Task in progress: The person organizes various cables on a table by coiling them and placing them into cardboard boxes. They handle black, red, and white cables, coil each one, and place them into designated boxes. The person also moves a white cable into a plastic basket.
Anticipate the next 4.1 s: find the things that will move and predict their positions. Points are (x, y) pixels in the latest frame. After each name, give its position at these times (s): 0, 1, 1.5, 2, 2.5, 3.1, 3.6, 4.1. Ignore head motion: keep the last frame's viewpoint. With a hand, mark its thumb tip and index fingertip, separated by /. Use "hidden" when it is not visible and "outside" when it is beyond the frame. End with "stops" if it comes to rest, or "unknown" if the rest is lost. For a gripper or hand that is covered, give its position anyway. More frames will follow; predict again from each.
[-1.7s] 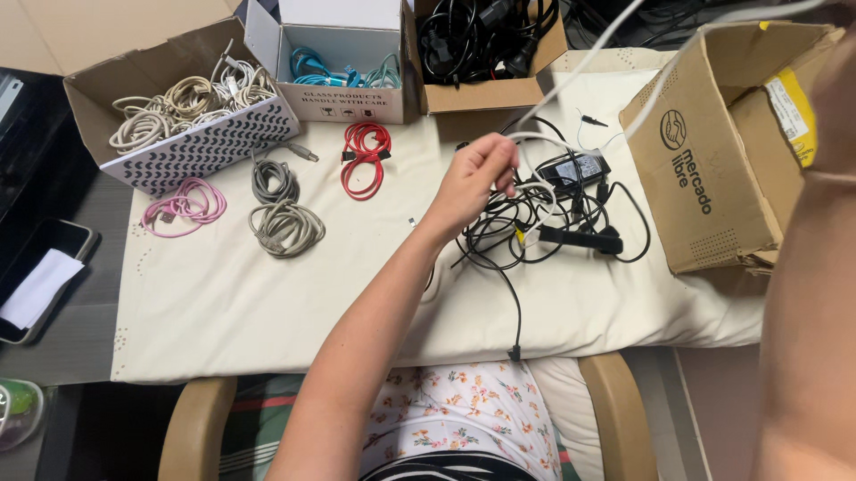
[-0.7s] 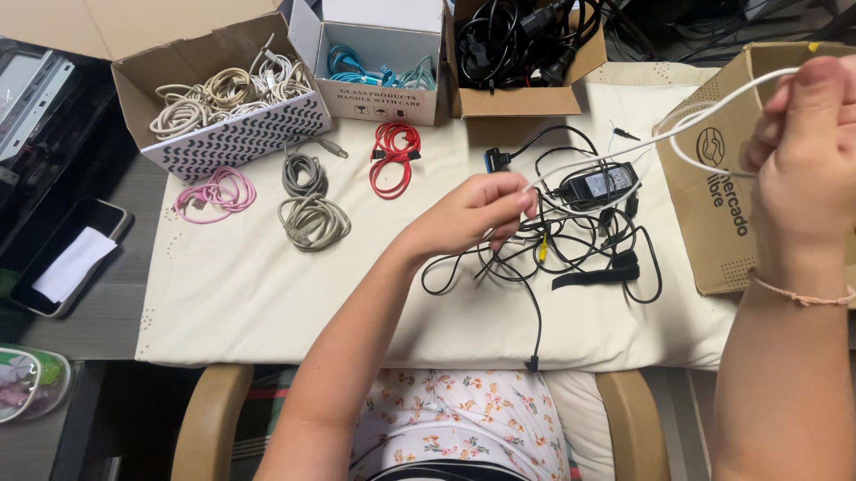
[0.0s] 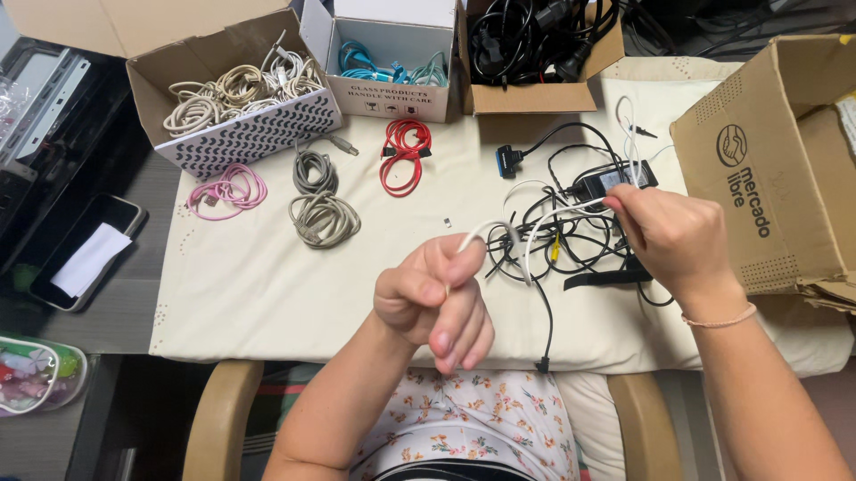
white cable: (555, 216) (521, 229) (492, 227) (534, 257) (470, 212) (526, 243) (469, 194) (508, 248)
left hand: (441, 304)/(447, 284) (502, 258)/(493, 313) (495, 186)/(516, 183) (526, 276)/(487, 299) (448, 163)/(479, 195) (524, 246)/(495, 296) (446, 157)/(497, 153) (521, 232)/(490, 279)
right hand: (613, 195)/(619, 203) (538, 199)/(540, 202) (507, 256)/(491, 262) (555, 234)/(557, 239) (496, 241)/(485, 258) (531, 233)/(540, 235) (496, 228)/(489, 262) (533, 251)/(526, 255)

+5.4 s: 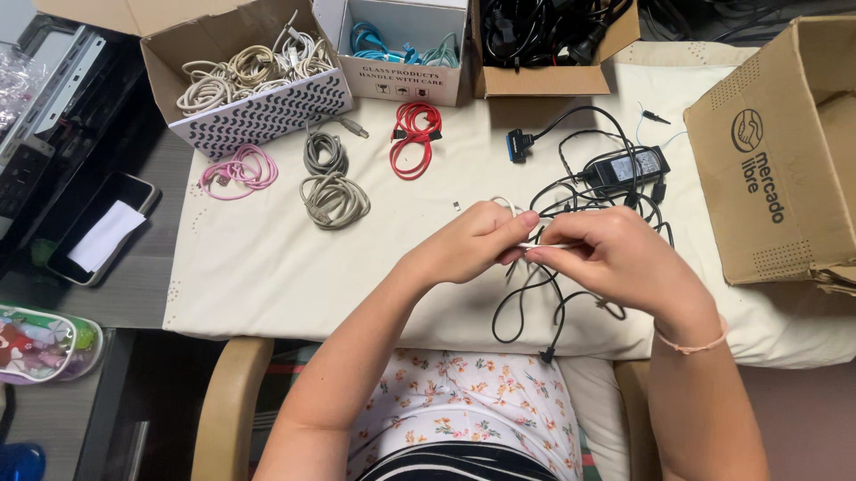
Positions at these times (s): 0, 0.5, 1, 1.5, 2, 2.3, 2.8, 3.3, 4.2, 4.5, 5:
white cable: (519, 234) (510, 203) (462, 162) (450, 163) (509, 238) (516, 247) (526, 229) (511, 253) (528, 248) (526, 245) (527, 232)
left hand: (533, 215)/(502, 263) (488, 176)/(471, 236) (434, 125)/(466, 147) (420, 124)/(439, 143) (529, 216)/(526, 262) (512, 273)/(486, 271) (535, 231)/(534, 264) (500, 196)/(519, 212) (521, 230)/(526, 216) (516, 228)/(517, 228) (516, 217)/(512, 230)
right hand: (537, 251)/(543, 256) (532, 196)/(525, 213) (508, 212)/(501, 210) (541, 218)/(534, 214) (527, 249)/(524, 243) (517, 250)/(522, 223) (525, 247)/(537, 213) (518, 238)/(514, 194) (539, 229)/(531, 212) (544, 237)/(534, 196) (519, 234)/(526, 225)

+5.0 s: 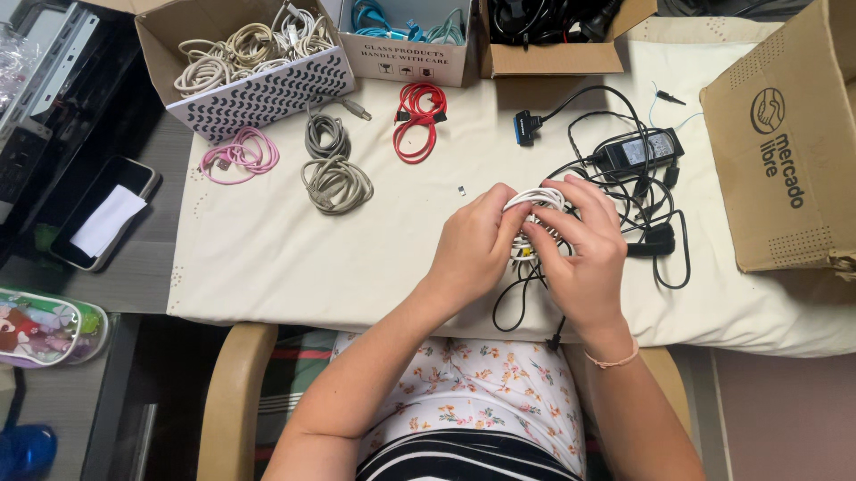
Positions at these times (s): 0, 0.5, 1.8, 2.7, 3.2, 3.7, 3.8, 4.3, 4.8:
white cable: (534, 218) (536, 238) (504, 225) (374, 186) (213, 71) (259, 92) (265, 97) (242, 84) (230, 77)
left hand: (523, 203)/(518, 216) (520, 222)/(521, 224) (489, 231)/(499, 225) (359, 182)/(360, 193) (173, 51)/(176, 41) (244, 87)/(238, 87) (255, 89)/(248, 90) (215, 80)/(208, 81) (200, 81)/(196, 82)
right hand: (525, 220)/(533, 211) (590, 198)/(587, 193) (523, 219)/(535, 189) (381, 155)/(374, 161) (229, 59)/(231, 39) (267, 85)/(259, 77) (268, 85)/(264, 79) (253, 65)/(248, 55) (323, 99)/(312, 76)

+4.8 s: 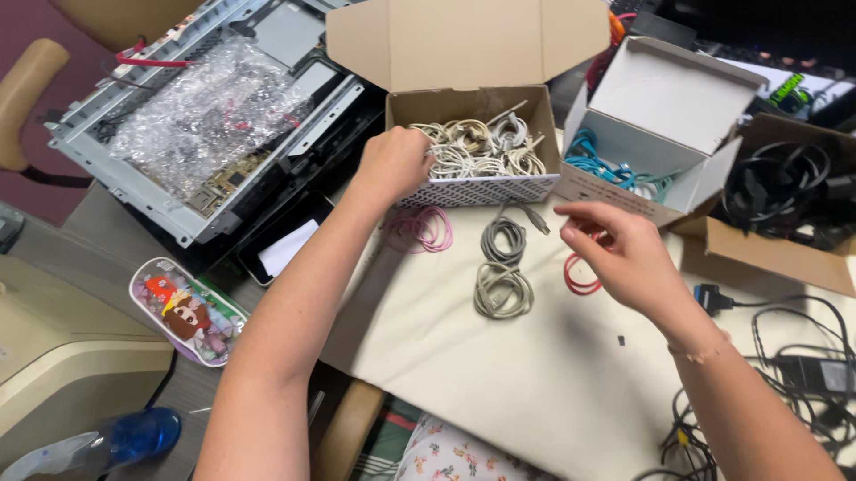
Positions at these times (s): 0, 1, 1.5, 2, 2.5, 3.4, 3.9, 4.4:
black cable with yellow plug: (685, 438) (693, 394) (662, 382) (667, 406) (681, 432) (657, 428) (699, 467) (685, 449)
tangled black cables with power adapter: (789, 401) (800, 413) (802, 425) (842, 461) stops
left hand: (429, 159)/(422, 157) (729, 388)/(727, 376) (664, 369)/(694, 343) (676, 360)/(706, 357) (707, 428)/(735, 389) (676, 405)/(693, 398) outside (690, 428)/(657, 458)
right hand: (565, 236)/(558, 209) (781, 441)/(778, 437) (699, 449)/(696, 432) (733, 458)/(746, 442) (711, 471)/(699, 475) outside (736, 472)/(718, 441) (704, 458)/(671, 416)

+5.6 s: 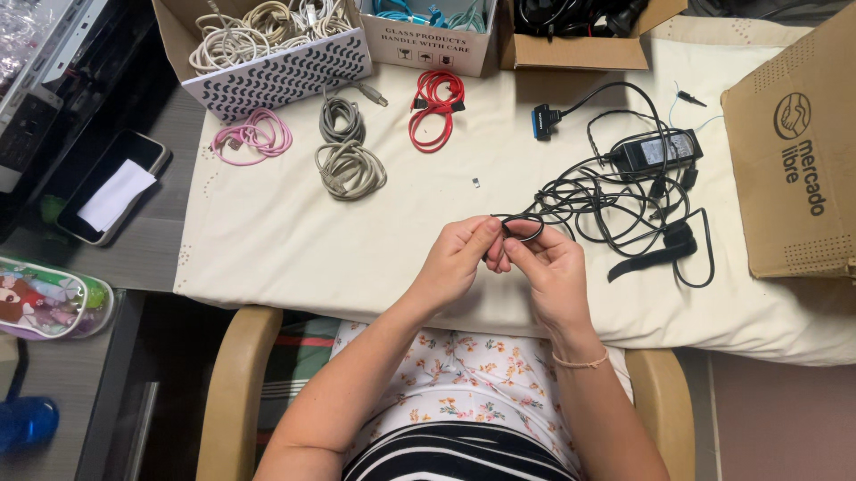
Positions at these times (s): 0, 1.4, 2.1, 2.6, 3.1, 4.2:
black cable with yellow plug: (518, 226) (518, 229) (511, 200) (508, 214) (506, 211) (514, 207)
left hand: (497, 216)/(495, 259) (496, 213)/(490, 251) (488, 178)/(487, 219) (498, 185)/(493, 223) (492, 177)/(493, 223) (510, 196)/(508, 237)
right hand: (507, 243)/(511, 224) (496, 242)/(495, 240) (524, 215)/(527, 201) (535, 203)/(507, 223) (490, 229)/(495, 239) (500, 225)/(497, 226)

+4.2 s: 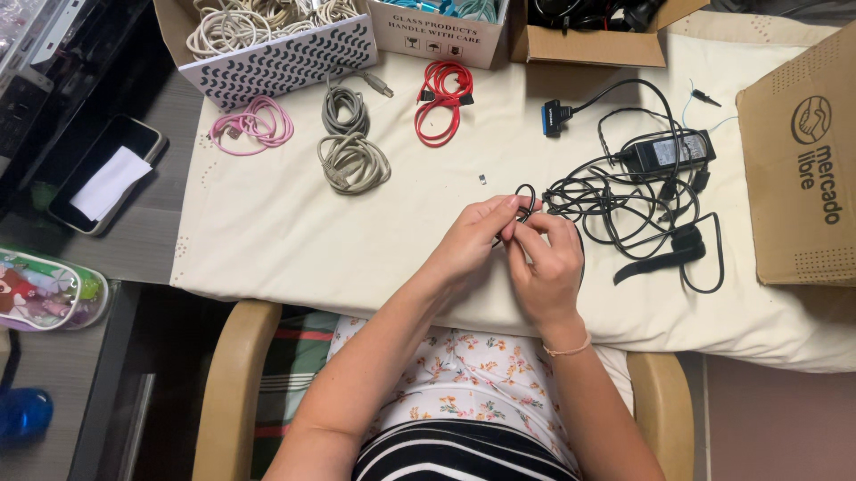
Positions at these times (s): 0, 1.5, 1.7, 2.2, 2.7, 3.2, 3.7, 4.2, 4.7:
black cable with yellow plug: (523, 207) (528, 220) (536, 219) (588, 173) (654, 10) (647, 6) (636, 14) (644, 13) (640, 27)
left hand: (519, 196)/(516, 238) (518, 197)/(525, 208) (512, 195)/(515, 218) (572, 188)/(579, 169) (626, 21)/(628, 20) outside/(615, 12) (612, 3)/(603, 22) (611, 14)/(606, 29) (612, 23)/(614, 34)
right hand: (508, 225)/(505, 226) (525, 239)/(524, 209) (539, 225)/(537, 214) (594, 181)/(594, 163) (662, 33)/(675, 6) (650, 35)/(649, 21) (633, 30)/(632, 26) (639, 26)/(642, 32) (642, 52)/(643, 36)

